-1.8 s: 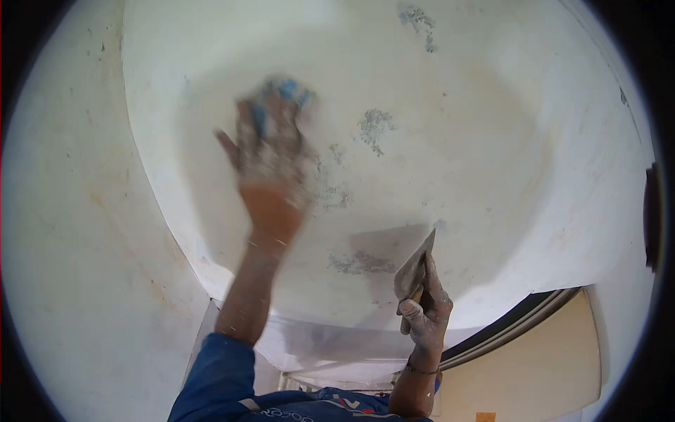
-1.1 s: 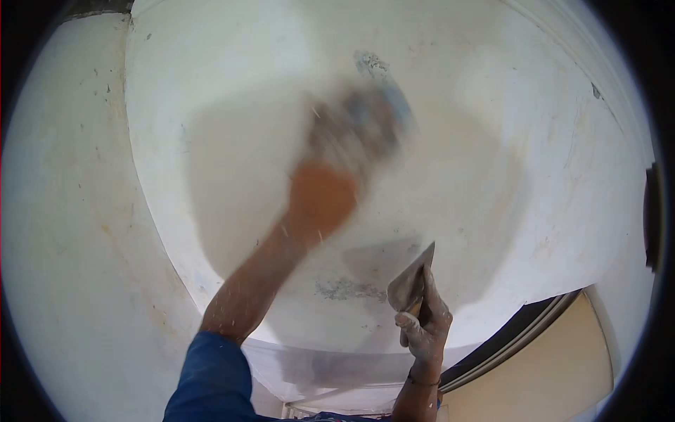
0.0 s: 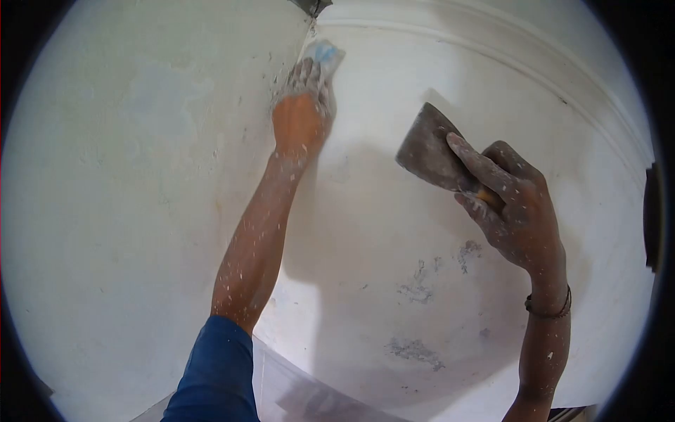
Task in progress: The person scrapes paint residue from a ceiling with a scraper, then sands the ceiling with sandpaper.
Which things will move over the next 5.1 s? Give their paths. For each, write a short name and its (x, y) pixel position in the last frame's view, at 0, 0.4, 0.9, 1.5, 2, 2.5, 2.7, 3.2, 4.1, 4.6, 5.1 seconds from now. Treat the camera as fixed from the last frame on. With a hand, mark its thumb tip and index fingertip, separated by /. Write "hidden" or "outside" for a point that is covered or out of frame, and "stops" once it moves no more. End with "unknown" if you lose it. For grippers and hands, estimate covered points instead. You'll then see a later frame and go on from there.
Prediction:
metal scraper with wooden handle: (441, 157) (424, 151) (430, 231) (459, 249) (440, 272) (450, 280) (473, 277) (481, 286) (392, 407) outside outside
white and blue sandpaper: (323, 58) (326, 35) (265, 275) (292, 208) (301, 225) (302, 225) (305, 237) (254, 311) hidden hidden hidden
left hand: (319, 93)/(310, 76) (316, 88)/(314, 68) (266, 287)/(269, 268) (302, 245)/(297, 217) (304, 256)/(312, 234) (304, 258)/(312, 234) (305, 262)/(311, 238) (251, 332)/(250, 321) outside outside outside
right hand: (464, 198)/(455, 138) (453, 190)/(437, 127) (412, 268)/(433, 212) (424, 290)/(449, 234) (420, 309)/(445, 252) (424, 312)/(448, 262) (436, 313)/(455, 264) (445, 328)/(461, 283) (409, 406)/(405, 392) outside outside

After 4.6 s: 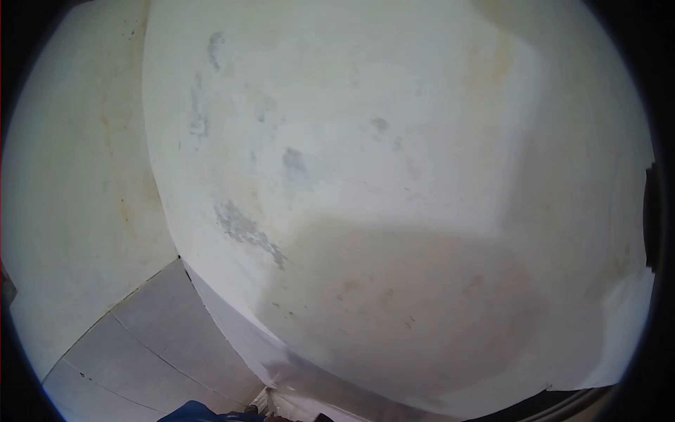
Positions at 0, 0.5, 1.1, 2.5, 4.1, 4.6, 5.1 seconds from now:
metal scraper with wooden handle: (322, 418) outside outside (318, 409) hidden hidden hidden
left hand: (288, 415)/(284, 412) (300, 411)/(296, 407) (296, 419)/(292, 414) (308, 410)/(306, 402) unknown
right hand: outside/(322, 417) outside outside outside/(329, 398) unknown

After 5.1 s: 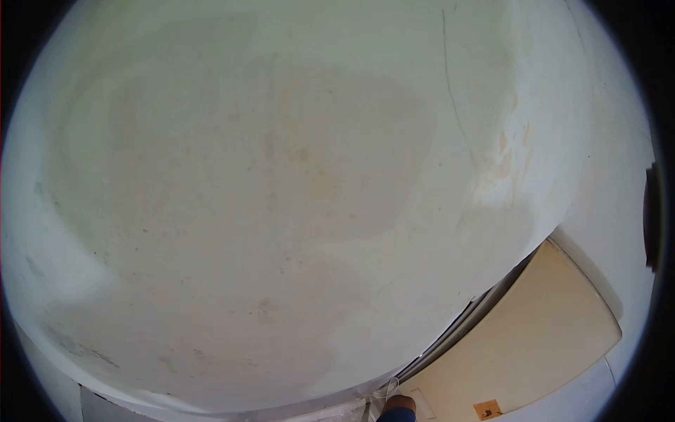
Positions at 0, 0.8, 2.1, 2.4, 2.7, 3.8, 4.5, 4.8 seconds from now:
metal scraper with wooden handle: hidden (495, 351) (142, 407) (223, 391) (223, 363) (235, 331) hidden hidden

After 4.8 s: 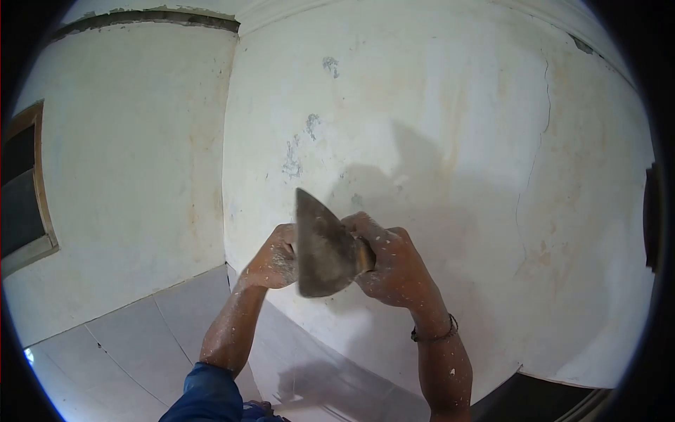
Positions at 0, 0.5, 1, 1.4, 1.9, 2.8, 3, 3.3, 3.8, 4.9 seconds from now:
metal scraper with wooden handle: (326, 251) (433, 207) (518, 240) (515, 252) (495, 261) (421, 132) (399, 129) (385, 132) (394, 145) (379, 168)
white and blue sandpaper: (287, 107) (283, 107) (353, 61) (375, 91) (343, 92) (329, 114) (310, 123) (302, 134) (301, 135) (301, 143)
left hand: (324, 261)/(325, 231) (293, 104)/(291, 89) (364, 77)/(367, 58) (379, 112)/(392, 89) (355, 120)/(358, 95) (329, 123)/(337, 107) (314, 132)/(320, 116) (305, 146)/(311, 127) (303, 145)/(308, 127) (305, 152)/(309, 132)
right hand: (352, 261)/(345, 230) (416, 245)/(452, 175) (479, 260)/(522, 211) (475, 269)/(513, 225) (488, 281)/(513, 227) (436, 166)/(434, 117) (425, 163)/(421, 115) (413, 165)/(407, 117) (410, 178)/(414, 131) (390, 201)/(389, 156)

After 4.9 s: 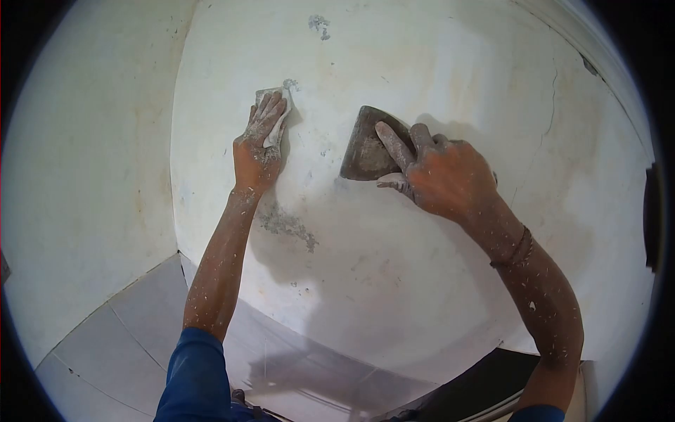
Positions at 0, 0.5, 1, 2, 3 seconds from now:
metal scraper with wooden handle: (376, 148) (351, 118) (331, 116) (328, 142) (337, 145)
white and blue sandpaper: (274, 112) (267, 125) (266, 129) (262, 137) (261, 140)
left hand: (278, 123)/(285, 100) (271, 137)/(277, 112) (270, 146)/(276, 117) (269, 153)/(273, 127) (269, 157)/(271, 128)
right hand: (389, 187)/(387, 135) (361, 163)/(368, 110) (345, 153)/(353, 105) (341, 164)/(350, 114) (348, 175)/(354, 123)

